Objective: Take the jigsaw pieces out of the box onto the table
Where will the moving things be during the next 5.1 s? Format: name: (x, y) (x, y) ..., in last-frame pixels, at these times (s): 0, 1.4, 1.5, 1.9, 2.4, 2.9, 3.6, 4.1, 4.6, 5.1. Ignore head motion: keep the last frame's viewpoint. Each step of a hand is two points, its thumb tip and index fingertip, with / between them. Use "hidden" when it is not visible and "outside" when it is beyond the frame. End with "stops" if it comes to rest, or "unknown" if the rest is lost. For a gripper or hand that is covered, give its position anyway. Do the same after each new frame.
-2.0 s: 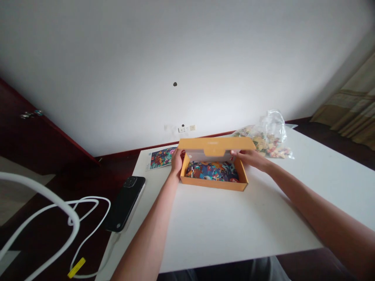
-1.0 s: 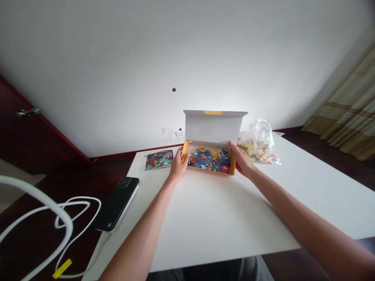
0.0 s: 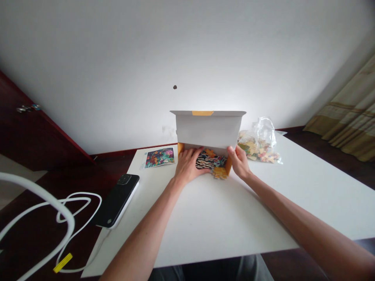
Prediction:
orange cardboard box with lid: (206, 147) (206, 145) (206, 146) (205, 145) (207, 143) (213, 139) (219, 137) stops
large stack of colorful jigsaw pieces: (205, 161) (207, 165) (207, 166) (207, 166) (208, 161) (206, 153) (212, 175) (213, 183) (213, 180) (213, 179)
left hand: (209, 171)/(204, 148) (203, 171)/(207, 160) (202, 171)/(207, 161) (203, 170)/(208, 160) (204, 168)/(207, 155) (206, 161)/(201, 146) (211, 183)/(211, 169) (212, 191)/(213, 179) (214, 189)/(211, 177) (214, 185)/(210, 172)
right hand: (229, 147)/(222, 146) (228, 147)/(222, 147) (227, 147)/(222, 147) (225, 148)/(221, 147) (226, 146)/(224, 149) (232, 142)/(228, 145) (236, 139)/(239, 149) stops

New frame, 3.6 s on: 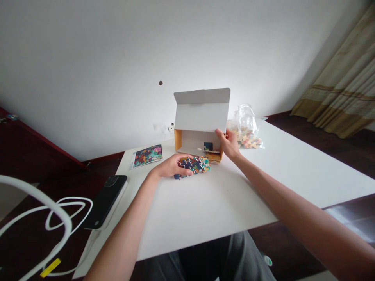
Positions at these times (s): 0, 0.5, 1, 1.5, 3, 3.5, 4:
large stack of colorful jigsaw pieces: (192, 166) (194, 174) (193, 171) stops
green and yellow jigsaw piece: hidden hidden (209, 179) (209, 180) (213, 189) stops
dark blue jigsaw piece: hidden hidden hidden hidden (171, 153) (163, 165) (163, 165)
left hand: (193, 175)/(196, 161) (196, 182)/(198, 170) (198, 180)/(197, 169) (198, 176)/(196, 164) (175, 155)/(178, 154) (171, 164)/(174, 157) (168, 171)/(167, 166)

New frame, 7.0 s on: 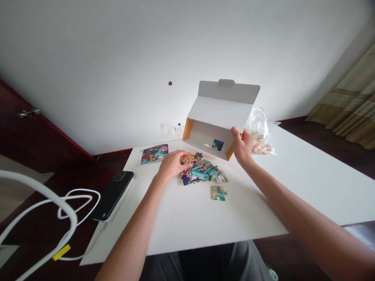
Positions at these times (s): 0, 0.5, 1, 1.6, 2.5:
left hand: (191, 163)/(189, 156) (191, 160)/(189, 153) (189, 165)/(192, 154) (187, 156)/(188, 152) (203, 158)/(202, 144)
right hand: (233, 127)/(237, 138) (231, 129)/(232, 138) (232, 128)/(233, 138) (232, 128)/(235, 138) (234, 127)/(227, 134)

